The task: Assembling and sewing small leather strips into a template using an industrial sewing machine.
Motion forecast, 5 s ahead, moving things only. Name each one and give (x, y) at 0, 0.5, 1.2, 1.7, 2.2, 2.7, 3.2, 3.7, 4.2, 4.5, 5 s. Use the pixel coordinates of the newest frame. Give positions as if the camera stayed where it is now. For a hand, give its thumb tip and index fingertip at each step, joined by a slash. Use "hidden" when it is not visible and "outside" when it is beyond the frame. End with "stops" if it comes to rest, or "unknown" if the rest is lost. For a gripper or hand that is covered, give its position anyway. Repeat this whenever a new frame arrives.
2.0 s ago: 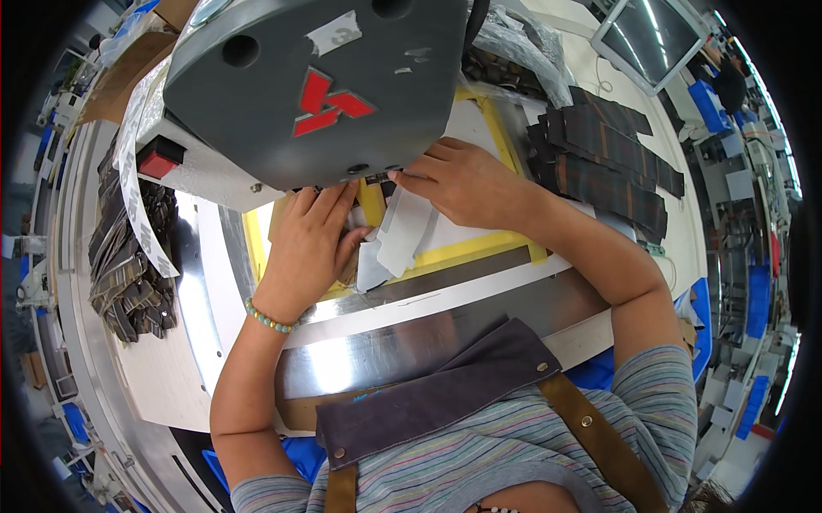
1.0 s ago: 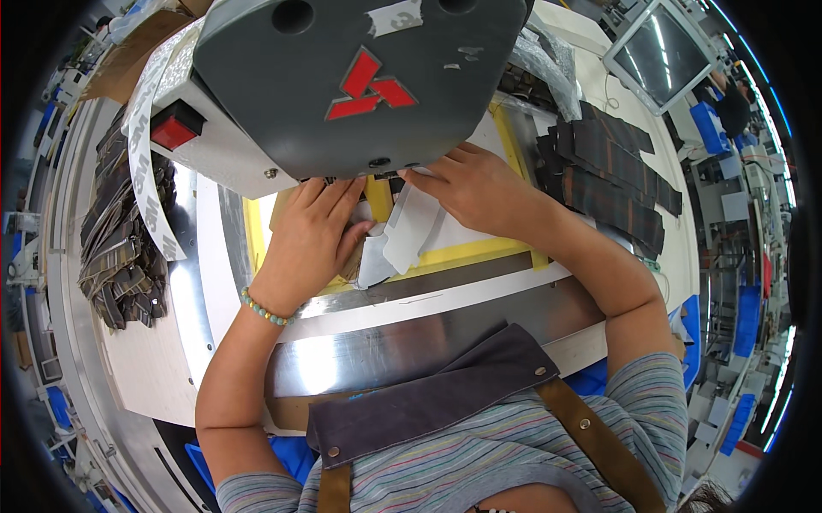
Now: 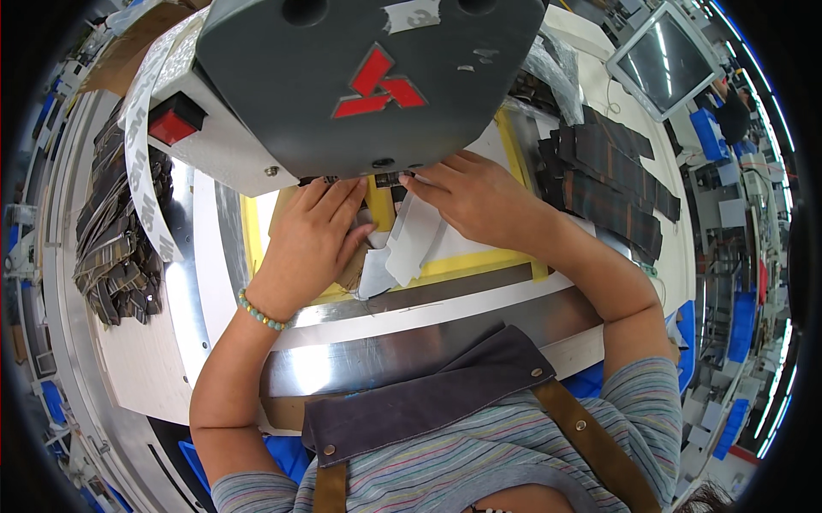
sewn zipper assembly with tan and white-backed plaid strips: (389, 246) (389, 244) (386, 238) (384, 237) (386, 241) (387, 244) (389, 247) (388, 240) (388, 253) (398, 352) (391, 347)
green thread snips: (646, 271) (646, 271) (646, 271) (646, 271) (646, 271) (646, 271) (646, 271) (646, 271) (646, 271) (639, 266) (628, 258)
left hand: (361, 230)/(365, 182) (362, 228)/(363, 180) (362, 225)/(365, 174) (361, 224)/(363, 172) (359, 225)/(363, 176) (358, 224)/(362, 180) (357, 226)/(362, 185) (357, 221)/(360, 180) (333, 199)/(317, 191) (361, 316)/(358, 296) (359, 343)/(357, 311)

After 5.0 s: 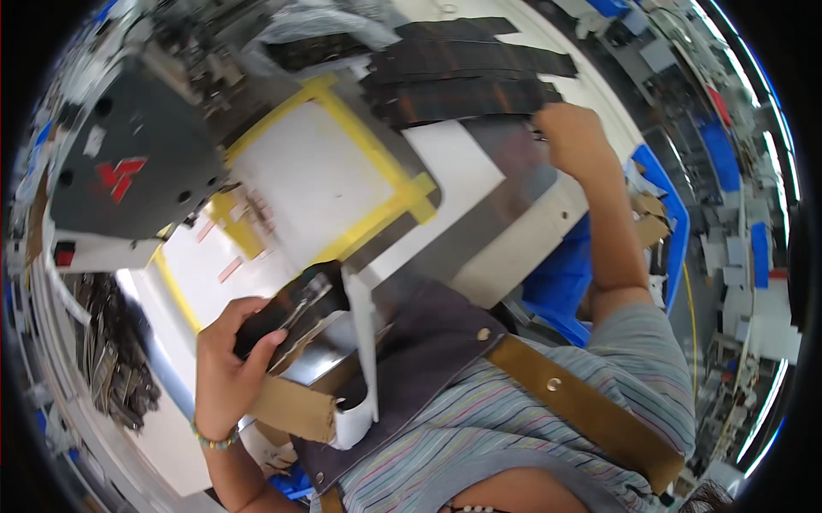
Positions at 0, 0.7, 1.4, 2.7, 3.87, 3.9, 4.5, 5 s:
sewn zipper assembly with tan and white-backed plaid strips: (308, 327) (308, 322) (302, 303) hidden hidden hidden hidden hidden
green thread snips: (539, 135) (480, 135) (390, 144) stops
tan fabric strip: hidden hidden hidden (318, 330) (282, 304) (281, 305) (200, 357) (214, 273)
tan fabric strip: hidden hidden hidden (324, 349) (300, 309) (299, 310) (280, 317) (280, 317)
left hand: (278, 334)/(264, 309) (285, 317)/(270, 289) (264, 300)/(247, 271) (312, 347)/(303, 331) (291, 289)/(283, 272) (290, 289)/(284, 275) (178, 339)/(177, 339) (222, 233)/(223, 234)
right hand: (553, 137)/(548, 133) (298, 227)/(284, 234) (327, 267)/(276, 208) (341, 303)/(326, 299) (323, 272)/(326, 259) (321, 277)/(325, 263) (299, 207)/(277, 153) (291, 180)/(273, 149)

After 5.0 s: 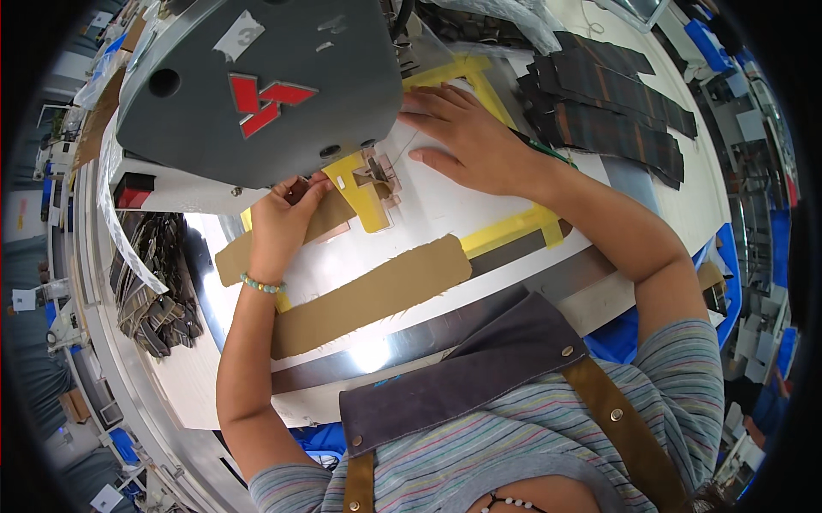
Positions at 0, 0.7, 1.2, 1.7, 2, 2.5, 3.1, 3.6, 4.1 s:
tan fabric strip: (298, 228) (302, 221) (297, 221) (281, 231) stops
dark plaid zipper strip: hidden hidden hidden hidden hidden (131, 258) (141, 262) (194, 283) (309, 317)
left hand: (319, 189)/(318, 189) (320, 184)/(314, 183) (277, 212)/(266, 198) (326, 274)/(313, 223) (185, 246)/(179, 230) (126, 273)/(126, 262) (153, 277)/(143, 256) (142, 274)/(140, 258) (298, 315)/(284, 296)
right hand: (419, 157)/(406, 118) (422, 193)/(398, 178) (418, 222)/(389, 198) (423, 225)/(395, 199) (437, 199)/(407, 173) (434, 186)/(409, 172) (433, 173)/(419, 168) (399, 183)/(394, 183) (343, 343)/(337, 310)

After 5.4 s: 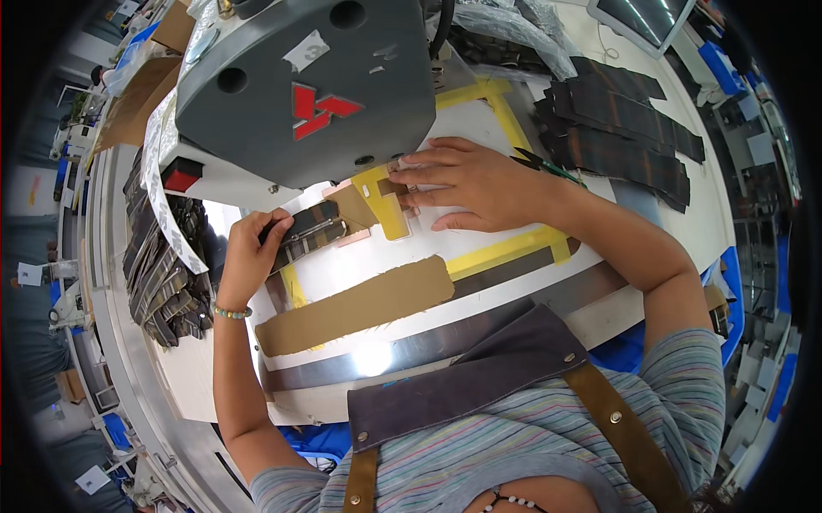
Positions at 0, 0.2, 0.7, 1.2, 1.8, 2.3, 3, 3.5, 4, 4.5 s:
dark plaid zipper strip: (303, 228) (323, 218) (320, 219) (312, 222) stops
left hand: (287, 222)/(284, 220) (305, 209)/(301, 208) (353, 231)/(348, 203) (369, 249)/(359, 209) (365, 255)/(358, 207) (363, 258)/(357, 210) stops
right hand: (437, 227)/(407, 202) (438, 224)/(411, 199) (437, 228)/(412, 207) (433, 228)/(410, 202) (437, 228)/(413, 203) (436, 228)/(415, 203) (437, 228)/(410, 201) (440, 216)/(419, 191) (439, 217)/(421, 193) (435, 226)/(413, 203)

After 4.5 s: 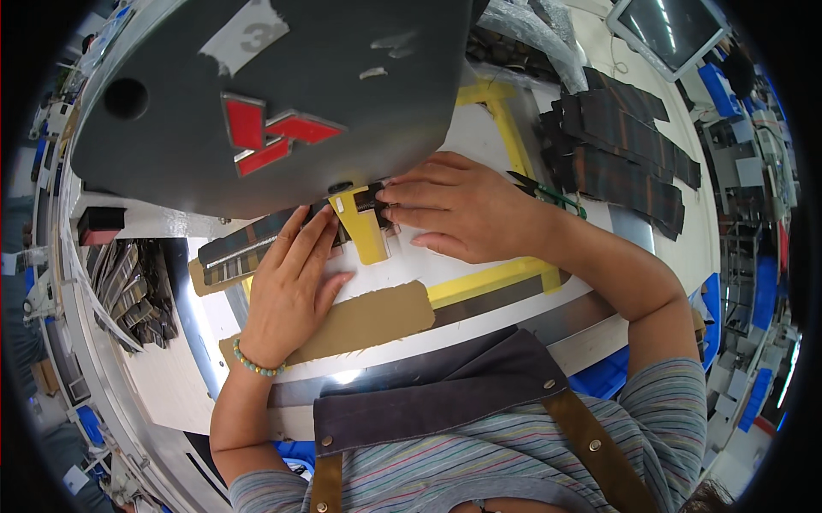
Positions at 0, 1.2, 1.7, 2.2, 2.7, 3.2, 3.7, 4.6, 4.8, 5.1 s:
dark plaid zipper strip: (276, 239) (275, 238) (279, 233) (279, 233) (279, 233) (264, 240) (266, 237) (266, 240) (266, 238) (258, 223)
small dark fabric tab: hidden hidden (402, 263) (399, 278) (341, 229) (362, 201) (371, 198) (372, 199) (371, 199) (375, 175)
clear plastic bag of small tabs: (527, 46) (518, 32) (521, 41) stops
left hand: (338, 277)/(332, 219) (331, 266)/(325, 220) (368, 300)/(365, 237) (378, 286)/(382, 291) (342, 250)/(348, 244) (351, 256)/(357, 213) (363, 260)/(363, 206) (358, 260)/(359, 205) (363, 260)/(358, 206) (359, 236)/(357, 180)
right hand: (416, 244)/(394, 216) (489, 95)/(494, 93) (403, 278)/(373, 269) (420, 301)/(417, 289) (423, 249)/(401, 235) (394, 220)/(385, 210) (419, 206)/(407, 191) (410, 226)/(399, 176) (410, 204)/(400, 150) (406, 185)/(397, 137)

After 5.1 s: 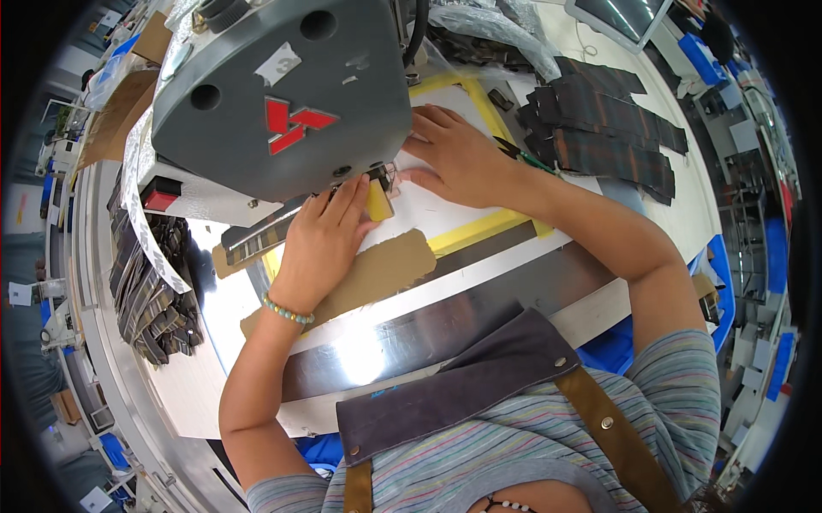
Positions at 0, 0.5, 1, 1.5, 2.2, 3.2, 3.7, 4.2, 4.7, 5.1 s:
dark plaid zipper strip: (276, 227) (272, 232) (278, 231) (287, 239) (286, 239) (279, 239) (283, 240) stops
small dark fabric tab: (376, 176) (376, 175) (369, 181) (373, 190) hidden (370, 195) (375, 193) (369, 197) hidden hidden
clear plastic bag of small tabs: (488, 42) (488, 42) (488, 42) (488, 42) (488, 42) (476, 23) (550, 68) stops
dark plaid fabric strip: hidden hidden (621, 125) (621, 125) (621, 125) hidden hidden (491, 188) (449, 178) (447, 177)
left hand: (367, 232)/(361, 182) (366, 225)/(359, 177) (365, 238)/(363, 188) (368, 245)/(364, 195) (393, 247)/(392, 198) (365, 229)/(354, 205) (371, 226)/(363, 208) (396, 248)/(390, 233) (387, 244)/(387, 205) (392, 247)/(389, 195)
right hand: (404, 182)/(392, 141) (402, 178)/(391, 137) (409, 194)/(398, 157) (574, 95)/(566, 68) (567, 108)/(570, 99) outside/(550, 8) (616, 58)/(628, 52) (395, 243)/(387, 225) (403, 166)/(414, 159) (403, 172)/(415, 161)

